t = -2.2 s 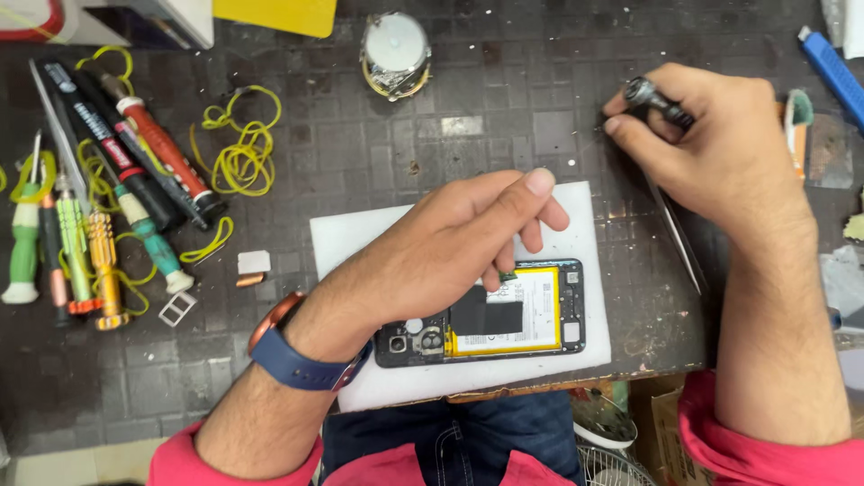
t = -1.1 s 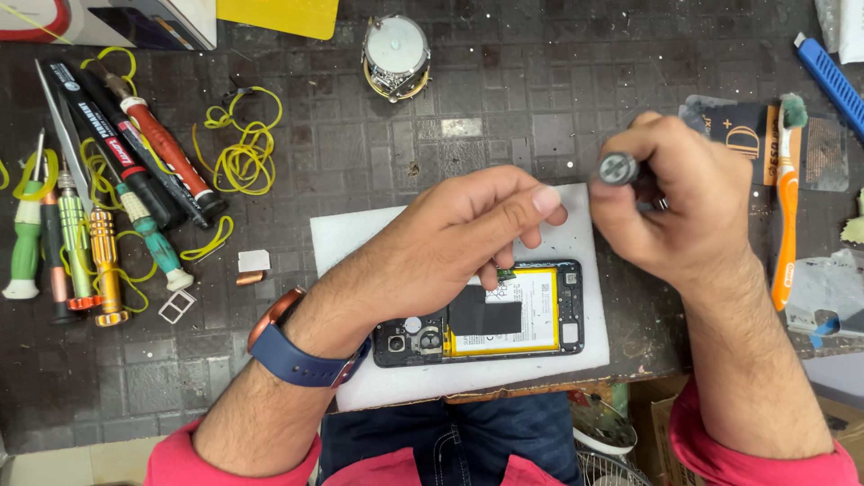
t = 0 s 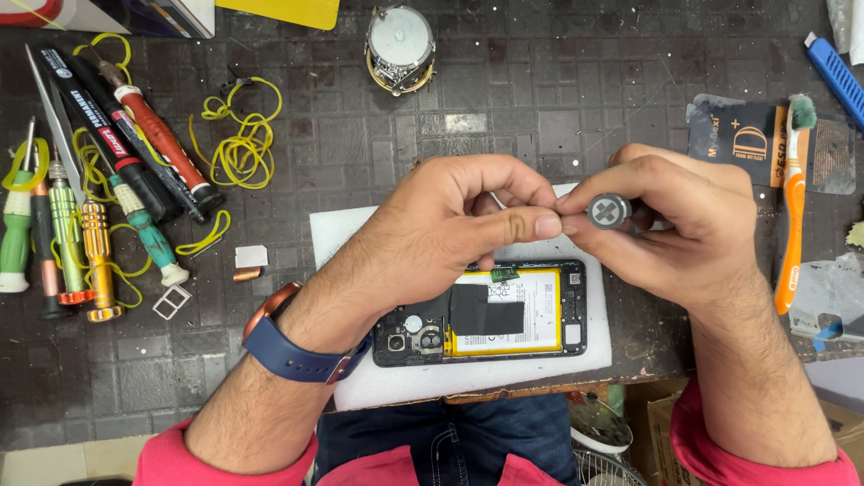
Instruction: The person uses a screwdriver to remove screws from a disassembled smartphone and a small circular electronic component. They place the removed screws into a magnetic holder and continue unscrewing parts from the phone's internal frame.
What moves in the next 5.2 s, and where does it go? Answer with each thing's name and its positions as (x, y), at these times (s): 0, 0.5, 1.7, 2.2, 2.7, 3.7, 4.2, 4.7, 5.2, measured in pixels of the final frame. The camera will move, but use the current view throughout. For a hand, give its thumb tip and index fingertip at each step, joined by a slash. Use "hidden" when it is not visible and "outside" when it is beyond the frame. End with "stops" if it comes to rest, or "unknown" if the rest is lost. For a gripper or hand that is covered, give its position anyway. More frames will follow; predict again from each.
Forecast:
dark gray metal screwdriver: (629, 213) (666, 152) (602, 185) (680, 180) (667, 249) (627, 294) (658, 258) (657, 262) (648, 286)
left hand: (555, 222)/(557, 213) (549, 204)/(545, 213) (541, 186)/(540, 197) (547, 208)/(532, 205) (555, 229)/(548, 220) (552, 226)/(544, 218) (518, 128)/(531, 145) (488, 238)/(477, 215) (470, 228)/(474, 224)
right hand: (561, 212)/(582, 190) (622, 161)/(615, 154) (590, 207)/(600, 171) (682, 181)/(729, 120) (625, 257)/(741, 201) (586, 282)/(649, 265) (692, 274)/(713, 218) (664, 282)/(709, 212) (615, 281)/(666, 237)

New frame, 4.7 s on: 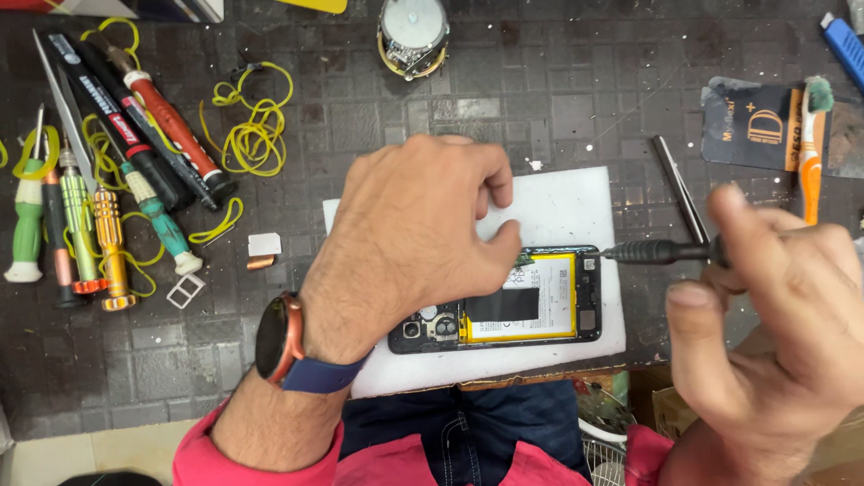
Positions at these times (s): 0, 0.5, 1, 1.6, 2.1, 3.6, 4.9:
dark gray metal screwdriver: (675, 252) (665, 276) (669, 258) (710, 206) (535, 195) (605, 115) (644, 90)
round silver speaker magnet with screws stuck to it: (413, 35) (413, 35) (413, 35) (413, 35) (413, 35) (481, 93) (531, 141)
left hand: (503, 230)/(491, 207) (484, 219)/(488, 216) (492, 227)/(484, 199) (514, 176)/(505, 170) (453, 69)/(431, 52) (490, 126)/(478, 31) (538, 172)/(545, 78)
right hand: (681, 272)/(729, 201) (631, 272)/(686, 227) (621, 262)/(687, 221) (710, 216)/(787, 131) (511, 224)/(504, 199) (565, 126)/(579, 91) (615, 102)/(613, 100)

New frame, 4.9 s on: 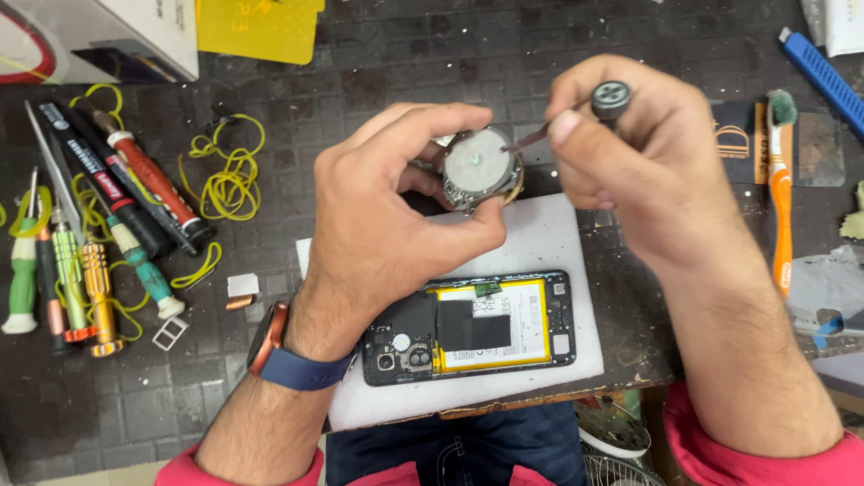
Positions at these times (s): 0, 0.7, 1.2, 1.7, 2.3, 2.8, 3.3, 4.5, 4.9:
dark gray metal screwdriver: (583, 115) (569, 129) (570, 145) (559, 151) hidden hidden (625, 141) (612, 172) (616, 162)
round silver speaker magnet with screws stuck to it: (481, 169) (465, 149) (492, 147) (496, 149) (521, 152) (516, 185) (499, 188) stops
left hand: (492, 197)/(485, 112) (477, 171)/(423, 103) (439, 129)/(471, 125) (442, 123)/(474, 132) (506, 208)/(478, 142) (530, 222)/(489, 113) (494, 215)/(487, 122) (490, 213)/(493, 127) (491, 220)/(495, 131)
right hand: (557, 127)/(556, 126) (520, 189)/(530, 92) (526, 153)/(533, 101) (498, 180)/(507, 98) (577, 139)/(500, 124) (579, 132)/(505, 141) (544, 161)/(546, 124) (532, 160)/(555, 154) (543, 160)/(559, 152)

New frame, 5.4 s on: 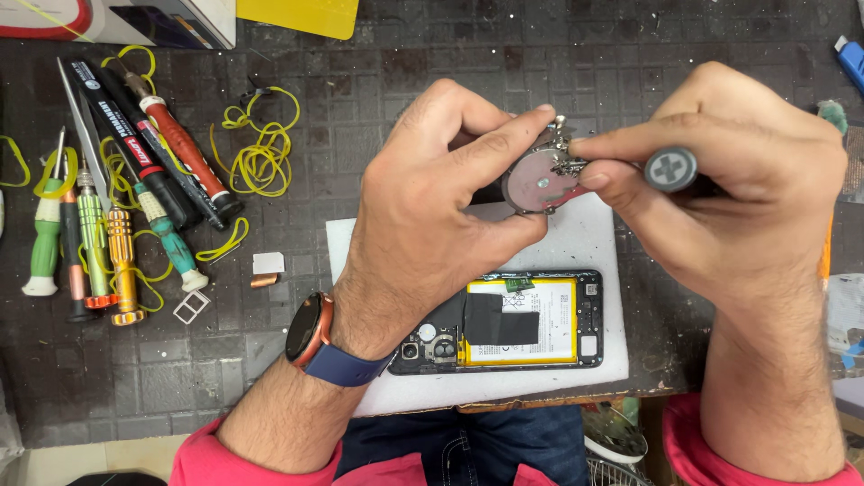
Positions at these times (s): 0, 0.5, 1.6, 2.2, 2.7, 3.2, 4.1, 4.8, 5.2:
dark gray metal screwdriver: (680, 175) (679, 176) (614, 166) (596, 197) (683, 108) (662, 123) (718, 114) (629, 185) (610, 200)
round silver speaker magnet with screws stuck to it: (545, 175) (543, 174) (535, 179) (538, 180) (493, 124) (469, 109) (491, 122) (540, 185) (537, 186)
left hand: (534, 207)/(551, 108) (535, 206)/(548, 107) (538, 206)/(540, 126) (543, 209)/(545, 123) (512, 154)/(489, 71) (492, 135)/(459, 64) (497, 160)/(480, 67) (535, 206)/(558, 128) (533, 206)/(560, 128)
right hand: (585, 168)/(604, 136) (584, 165)/(598, 125) (545, 148)/(562, 144) (582, 154)/(567, 149) (673, 119)/(662, 100) (627, 130)/(629, 111) (652, 121)/(696, 114) (554, 171)/(575, 136) (565, 155)/(585, 150)

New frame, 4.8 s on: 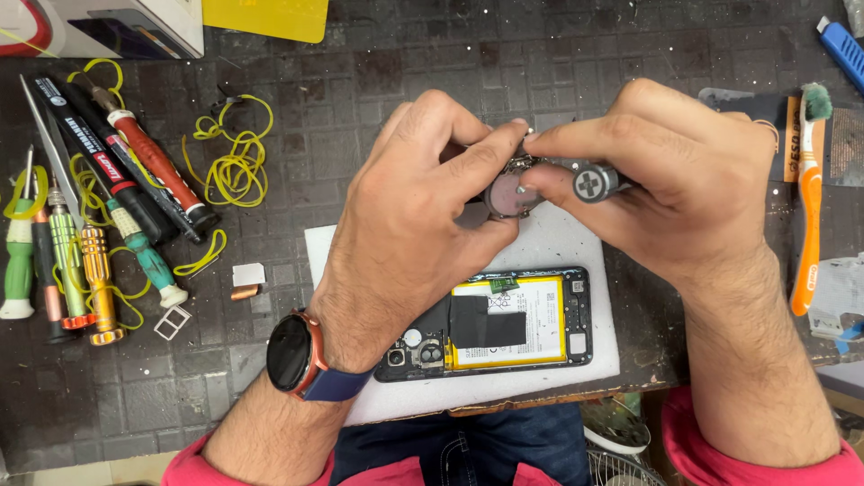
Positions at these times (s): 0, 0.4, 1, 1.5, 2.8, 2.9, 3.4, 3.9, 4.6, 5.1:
dark gray metal screwdriver: (602, 182) (584, 198) (734, 98) (737, 75) (755, 34) (769, 32) (590, 302) (514, 329) (513, 335) (510, 344)
round silver speaker magnet with screws stuck to it: (513, 186) (510, 188) (473, 131) (449, 109) (438, 109) (438, 113) (445, 121) stops
left hand: (510, 207)/(526, 128) (509, 207)/(528, 128) (477, 161)/(466, 75) (470, 139)/(443, 53) (467, 144)/(417, 76) (468, 146)/(414, 78) (463, 155)/(416, 90) stops
right hand: (528, 171)/(545, 135) (538, 155)/(556, 148) (678, 107)/(695, 112) (700, 91)/(687, 95) (807, 39)/(753, 53) (817, 43)/(770, 40) (566, 316)/(650, 233) (487, 352)/(548, 276) (482, 357)/(546, 290) (482, 359)/(553, 290)

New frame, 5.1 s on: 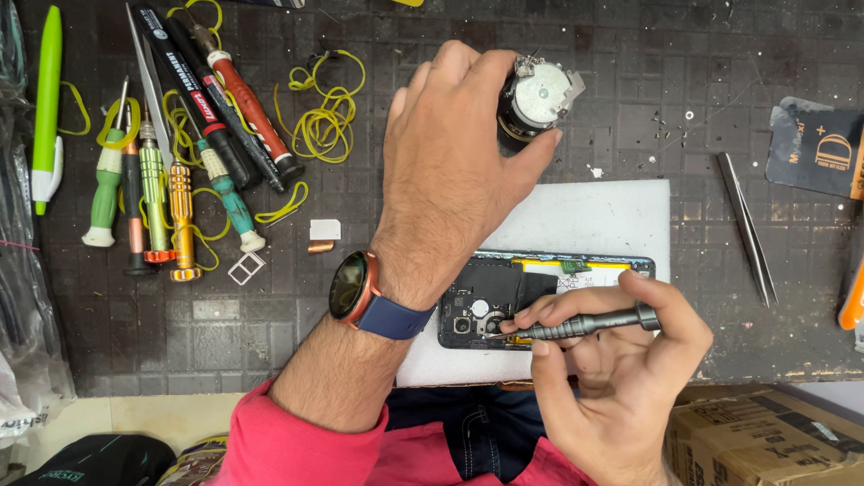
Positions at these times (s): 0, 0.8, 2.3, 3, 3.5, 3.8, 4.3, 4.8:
dark gray metal screwdriver: (578, 327) (576, 320) (526, 367) (512, 370) (518, 375) (520, 372) (524, 406) (530, 399)
left hand: (548, 138)/(514, 65) (547, 138)/(514, 65) (544, 139)/(507, 63) (543, 139)/(508, 65) (559, 139)/(522, 61) (564, 140)/(529, 62) stops
right hand: (541, 339)/(635, 278) (536, 337)/(638, 264) (507, 378)/(540, 364) (501, 381)/(535, 385) (497, 386)/(540, 396) (510, 382)/(539, 397) (503, 413)/(540, 436) (496, 426)/(527, 403)

